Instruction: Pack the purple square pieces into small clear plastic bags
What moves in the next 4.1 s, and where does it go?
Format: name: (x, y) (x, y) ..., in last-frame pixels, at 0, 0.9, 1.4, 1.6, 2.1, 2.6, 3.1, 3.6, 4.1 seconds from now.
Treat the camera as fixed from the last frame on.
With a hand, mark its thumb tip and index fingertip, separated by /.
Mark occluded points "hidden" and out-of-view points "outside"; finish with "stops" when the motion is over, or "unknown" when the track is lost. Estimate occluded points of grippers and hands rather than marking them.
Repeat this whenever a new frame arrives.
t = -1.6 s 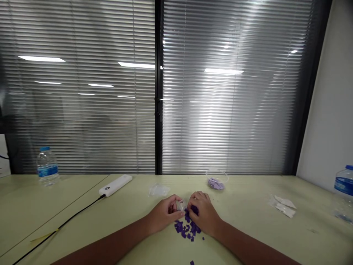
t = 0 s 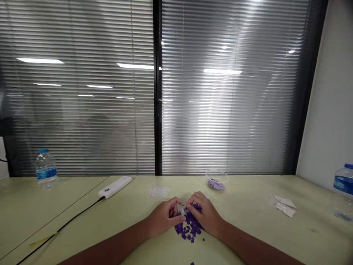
small clear plastic bag: (181, 210) (181, 209) (177, 203) (178, 204) (178, 205) (179, 206) (181, 209) stops
left hand: (185, 218)/(185, 207) (185, 217)/(184, 207) (184, 208)/(181, 202) (184, 210)/(182, 204) (184, 211)/(182, 204) (184, 213)/(183, 205) (185, 217)/(184, 207) stops
right hand: (188, 205)/(189, 210) (188, 204)/(188, 209) (194, 217)/(186, 214) (193, 217)/(188, 216) (194, 219)/(189, 217) (193, 206)/(190, 208) (191, 204)/(190, 205) (192, 203)/(190, 206) (195, 213)/(191, 211)

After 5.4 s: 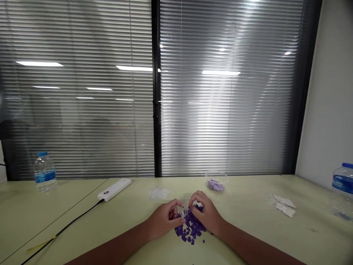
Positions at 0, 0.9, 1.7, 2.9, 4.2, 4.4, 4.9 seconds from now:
small clear plastic bag: (181, 211) (176, 203) stops
pile of dark purple square pieces: (190, 226) (188, 227) (197, 216) (191, 219) (190, 223) (190, 224) (193, 225)
left hand: (185, 220)/(184, 209) (181, 204)/(179, 200) (180, 202)/(179, 200) (180, 200)/(178, 200) (181, 203)/(180, 201) stops
right hand: (194, 206)/(191, 207) (184, 240)/(176, 226) outside/(164, 263) (187, 219)/(184, 210) (188, 208)/(190, 207) (186, 213)/(188, 212) (190, 199)/(188, 207)

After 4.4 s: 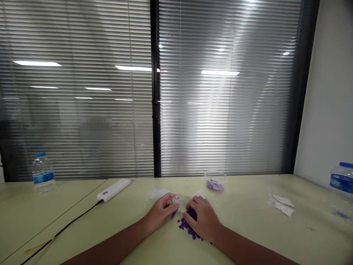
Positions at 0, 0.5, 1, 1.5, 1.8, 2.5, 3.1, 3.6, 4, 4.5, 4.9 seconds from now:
small clear plastic bag: (175, 203) (175, 203) (175, 204) (176, 204) (177, 206) (179, 208) (181, 210) stops
left hand: (181, 204)/(180, 202) (181, 204)/(180, 202) (181, 205)/(180, 203) (181, 205)/(179, 202) (182, 211)/(181, 206) (183, 216)/(183, 208) (185, 218)/(184, 209) (185, 220)/(184, 210) stops
right hand: (185, 213)/(188, 212) (189, 199)/(188, 207) (196, 190)/(188, 205) (192, 196)/(190, 208) (192, 219)/(187, 216) (192, 216)/(189, 216) (188, 202)/(188, 207) (188, 204)/(187, 208) stops

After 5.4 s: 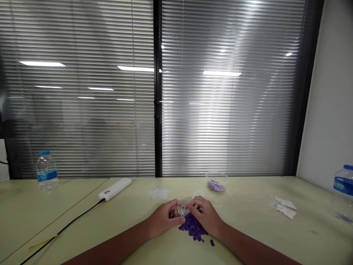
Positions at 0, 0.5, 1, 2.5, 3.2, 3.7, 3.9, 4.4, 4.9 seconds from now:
small clear plastic bag: (182, 211) (181, 208) (176, 203) (182, 213) (177, 204) stops
left hand: (185, 220)/(184, 211) (184, 216)/(184, 209) (182, 208)/(180, 202) (185, 222)/(185, 211) (183, 209)/(181, 203) (184, 213)/(183, 205) (184, 214)/(183, 206) stops
right hand: (188, 204)/(185, 210) (189, 204)/(188, 210) (190, 228)/(183, 223) (187, 206)/(186, 210) (194, 214)/(188, 215) (193, 221)/(190, 221) (193, 222)/(188, 220) (193, 221)/(190, 220) (190, 227)/(186, 224)

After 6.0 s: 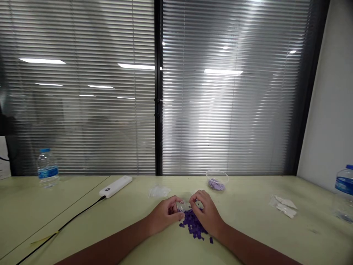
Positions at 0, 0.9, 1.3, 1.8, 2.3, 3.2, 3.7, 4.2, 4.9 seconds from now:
left hand: (185, 214)/(184, 204) (185, 214)/(184, 205) (185, 215)/(184, 205) (185, 222)/(185, 209) (185, 222)/(185, 210) (185, 215)/(184, 205) (187, 218)/(185, 207) (186, 219)/(185, 208) (185, 222)/(186, 210)
right hand: (193, 203)/(192, 206) (191, 216)/(189, 215) (192, 212)/(191, 213) (193, 212)/(191, 213) (189, 204)/(190, 209) (193, 214)/(191, 215) (191, 203)/(189, 207) (191, 209)/(192, 212) (198, 206)/(196, 210)

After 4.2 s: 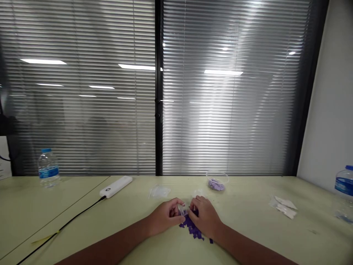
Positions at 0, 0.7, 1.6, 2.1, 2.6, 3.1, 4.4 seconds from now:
right hand: (191, 210)/(193, 213) (199, 207)/(196, 211) (197, 210)/(190, 209) (196, 214)/(193, 214) (196, 216)/(193, 213) (197, 215)/(195, 216) (195, 210)/(189, 209)

